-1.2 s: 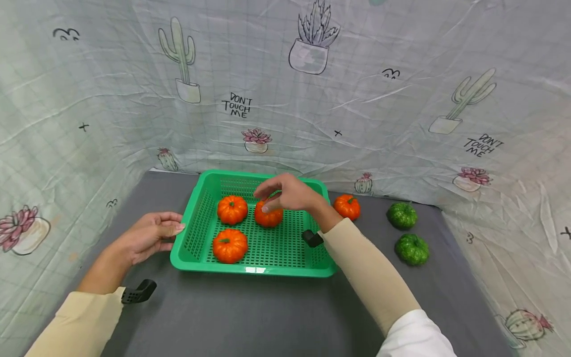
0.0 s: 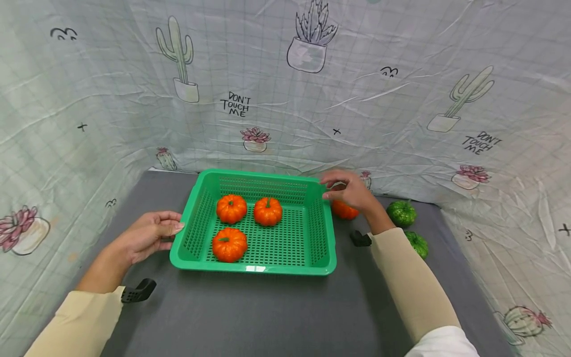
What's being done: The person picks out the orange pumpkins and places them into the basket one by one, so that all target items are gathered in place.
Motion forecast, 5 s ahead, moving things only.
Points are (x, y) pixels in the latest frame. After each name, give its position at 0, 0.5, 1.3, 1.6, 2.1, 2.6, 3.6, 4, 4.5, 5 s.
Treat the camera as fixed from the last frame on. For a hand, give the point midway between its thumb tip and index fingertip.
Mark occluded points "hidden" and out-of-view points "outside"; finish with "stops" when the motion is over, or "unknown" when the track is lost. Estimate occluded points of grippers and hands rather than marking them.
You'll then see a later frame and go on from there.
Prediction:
right hand: (321, 190) (338, 189) (350, 193) (347, 199) (344, 202) (344, 201) (345, 202) (343, 204) (345, 203) (348, 201)

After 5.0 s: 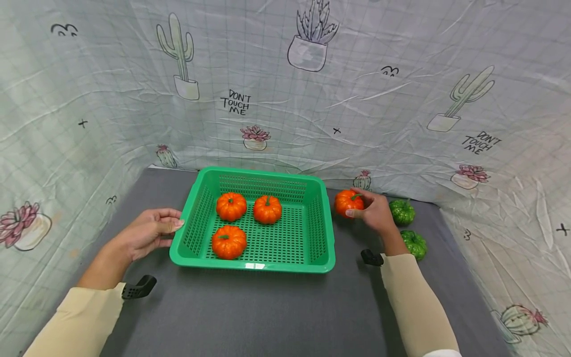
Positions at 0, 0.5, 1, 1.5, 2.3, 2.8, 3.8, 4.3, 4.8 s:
small orange pumpkin: (349, 203) (348, 200) (344, 199) (340, 199) (327, 202) (320, 203) (306, 210) (300, 213) (297, 218)
right hand: (347, 200) (346, 198) (343, 197) (339, 197) (325, 201) (318, 203) (303, 210) (297, 213) (293, 218)

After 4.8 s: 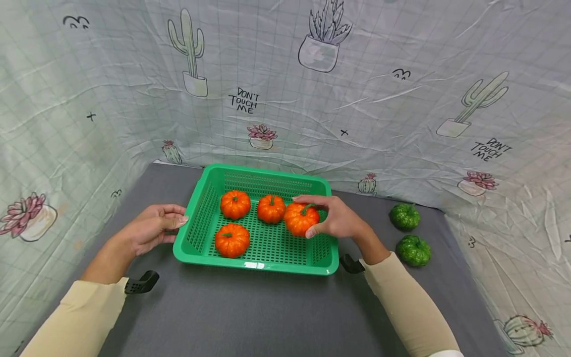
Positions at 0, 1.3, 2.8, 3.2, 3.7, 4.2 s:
small orange pumpkin: (302, 219) (286, 235) (276, 242) (275, 242) (272, 242) hidden
right hand: (297, 219) (280, 238) (270, 245) stops

